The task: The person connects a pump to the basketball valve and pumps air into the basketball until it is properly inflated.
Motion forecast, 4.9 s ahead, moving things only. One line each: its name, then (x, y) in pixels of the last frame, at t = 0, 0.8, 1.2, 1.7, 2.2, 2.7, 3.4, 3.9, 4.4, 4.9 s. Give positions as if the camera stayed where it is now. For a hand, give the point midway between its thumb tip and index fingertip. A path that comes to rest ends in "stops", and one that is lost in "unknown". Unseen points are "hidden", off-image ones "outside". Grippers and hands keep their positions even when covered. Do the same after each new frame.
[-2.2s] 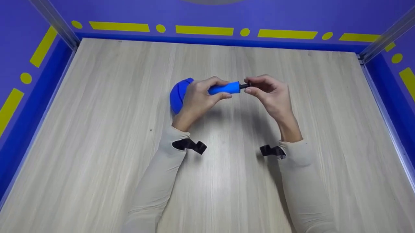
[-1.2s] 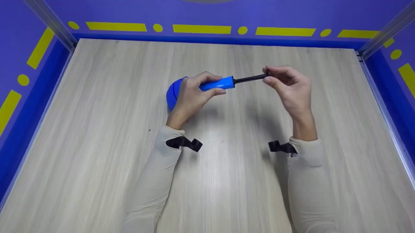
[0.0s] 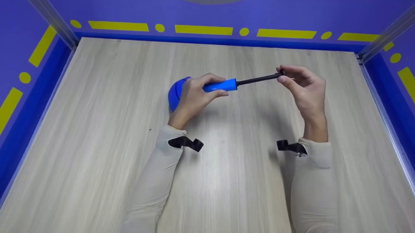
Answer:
right hand: (282, 77) (247, 88) (277, 80) (264, 83) (244, 89) (266, 82) (253, 86) (248, 87) (274, 79) (246, 88)

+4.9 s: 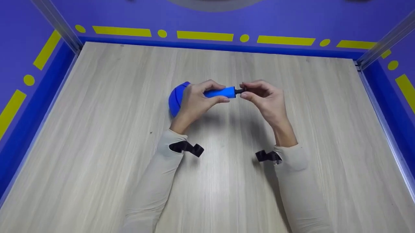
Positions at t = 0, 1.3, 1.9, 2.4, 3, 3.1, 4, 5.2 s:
right hand: (246, 93) (249, 91) (267, 85) (256, 91) (249, 91) (257, 89) (245, 92) (253, 91)

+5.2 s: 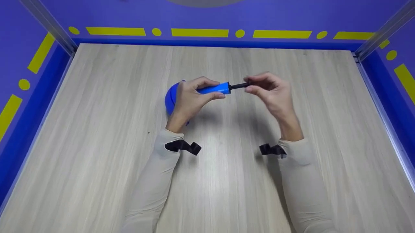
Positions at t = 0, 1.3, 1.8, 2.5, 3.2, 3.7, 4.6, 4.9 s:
right hand: (250, 87) (254, 84) (244, 89) (269, 79) (245, 88) (276, 77) (248, 86) (275, 77)

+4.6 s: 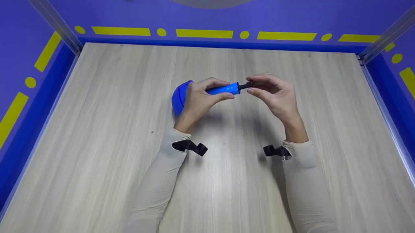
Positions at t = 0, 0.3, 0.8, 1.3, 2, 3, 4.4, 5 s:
right hand: (253, 87) (280, 78) (254, 86) (253, 86) (265, 82) (278, 78) (280, 77) (246, 89)

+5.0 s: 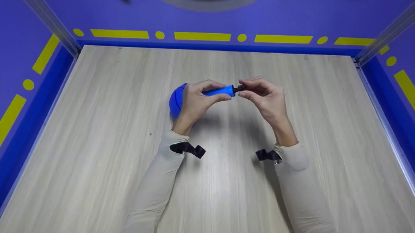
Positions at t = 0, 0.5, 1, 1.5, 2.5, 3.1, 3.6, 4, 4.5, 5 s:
right hand: (243, 91) (260, 86) (268, 85) (245, 91) (250, 88) (255, 87) (272, 82) (242, 93) (263, 82) (252, 87)

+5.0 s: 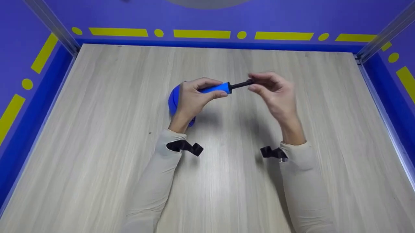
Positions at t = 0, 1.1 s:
right hand: (252, 85) (272, 81)

